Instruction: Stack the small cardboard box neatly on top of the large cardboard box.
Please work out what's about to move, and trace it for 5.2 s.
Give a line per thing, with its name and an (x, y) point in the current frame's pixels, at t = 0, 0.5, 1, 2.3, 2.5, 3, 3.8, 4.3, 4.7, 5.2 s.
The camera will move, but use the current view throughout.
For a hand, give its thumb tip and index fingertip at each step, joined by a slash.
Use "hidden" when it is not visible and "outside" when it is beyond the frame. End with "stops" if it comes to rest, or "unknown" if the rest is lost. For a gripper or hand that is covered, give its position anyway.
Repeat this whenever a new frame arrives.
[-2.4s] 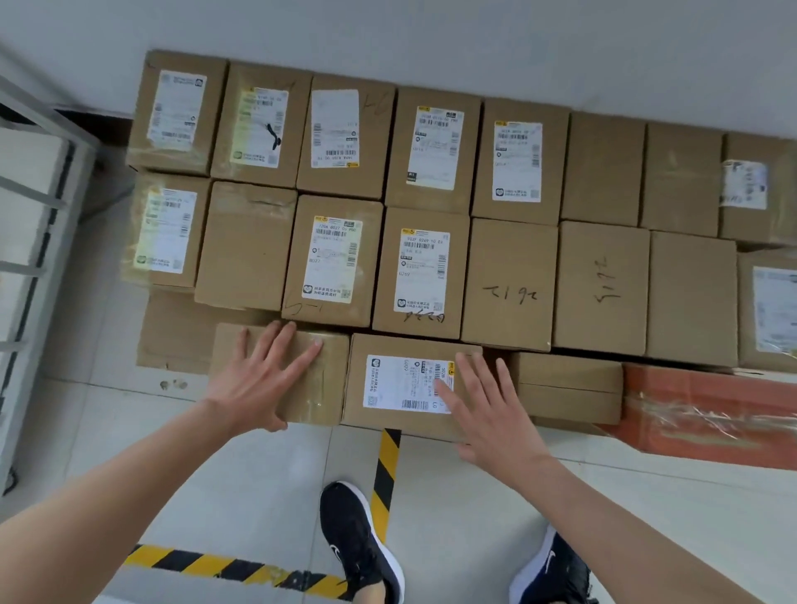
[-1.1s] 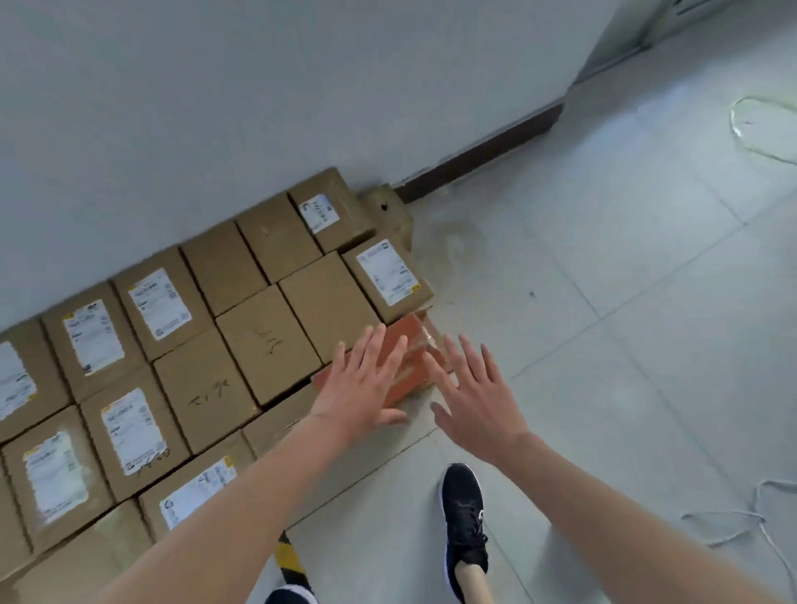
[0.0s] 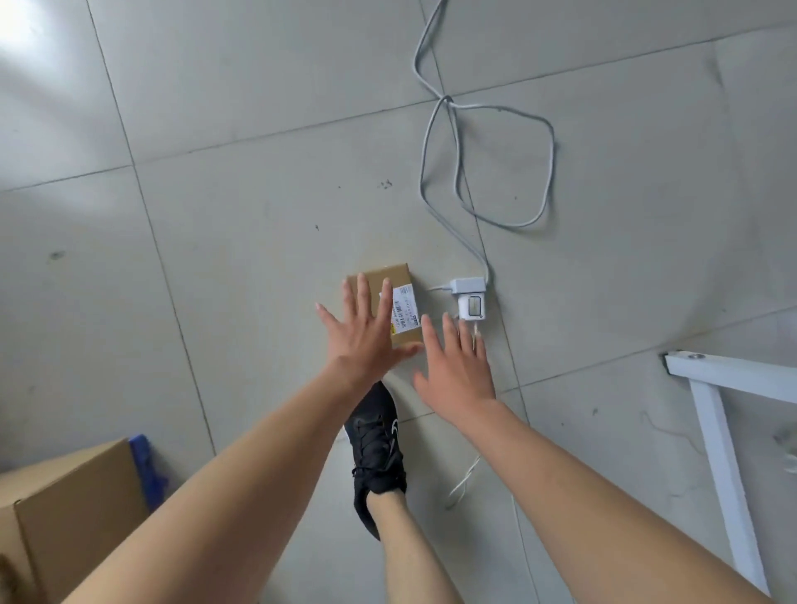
small cardboard box with white label: (386, 306) (369, 291) outside outside outside outside hidden hidden outside outside
left hand: (423, 340)/(384, 277) (410, 318)/(386, 252) outside outside outside outside unknown
right hand: (413, 365)/(428, 309) (421, 333)/(425, 282) outside outside outside outside unknown

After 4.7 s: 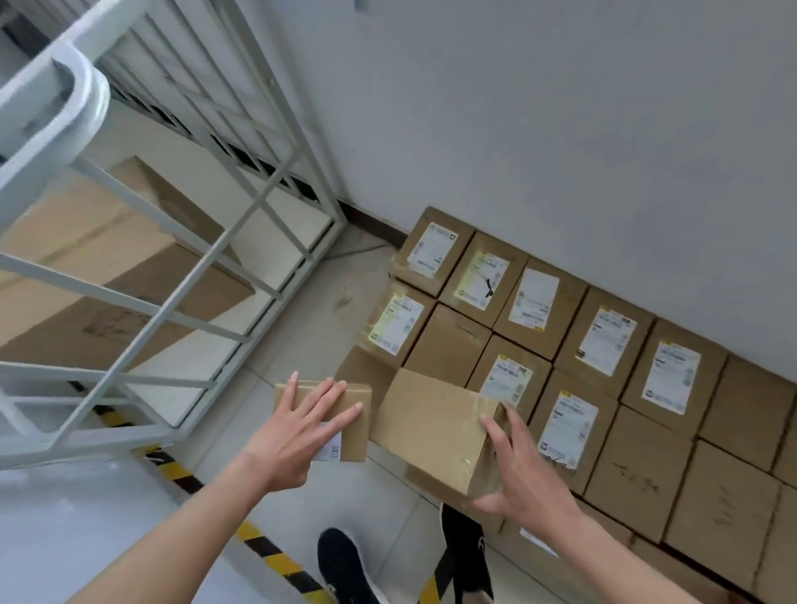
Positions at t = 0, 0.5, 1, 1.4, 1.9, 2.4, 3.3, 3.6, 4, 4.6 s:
small cardboard box with white label: (323, 421) (252, 380) (299, 382) (315, 381) (325, 376) (322, 376) (339, 376) (343, 378) (334, 375) (334, 375)
plain taped cardboard box: (438, 431) (342, 402) (373, 412) (379, 416) (388, 415) stops
left hand: (308, 450)/(358, 397) (224, 401)/(274, 357) (272, 397)/(315, 365) (290, 394)/(336, 368) (304, 394)/(352, 365) (303, 392)/(346, 361) (348, 379)/(329, 337) (350, 382)/(333, 339) (348, 382)/(326, 341) (357, 387)/(334, 345)
right hand: (462, 505)/(481, 412) (346, 458)/(377, 385) (393, 474)/(415, 406) (389, 468)/(411, 414) (402, 474)/(421, 416) (400, 471)/(424, 417) (402, 474)/(424, 415) (403, 476)/(422, 416) (431, 499)/(460, 450) (500, 507)/(530, 481)

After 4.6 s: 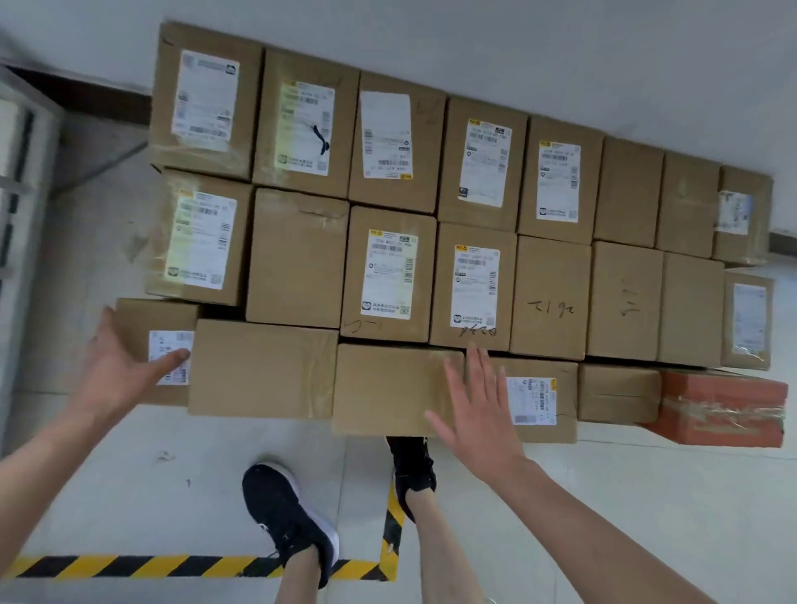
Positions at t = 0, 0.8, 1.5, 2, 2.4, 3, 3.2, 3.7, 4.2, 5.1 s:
left hand: (187, 355)/(116, 310) (309, 366)/(263, 288) (255, 275)/(181, 229) (247, 261)/(173, 215) (381, 242)/(321, 172) (684, 374)/(644, 269) (729, 368)/(732, 276) (748, 321)/(774, 242) (733, 312)/(751, 244) outside
right hand: (429, 407)/(452, 361) (366, 420)/(384, 332) (380, 405)/(394, 319) (372, 386)/(391, 313) (427, 302)/(450, 235) (714, 401)/(756, 339) (745, 380)/(780, 327) (742, 332)/(774, 289) (739, 323)/(767, 282) outside

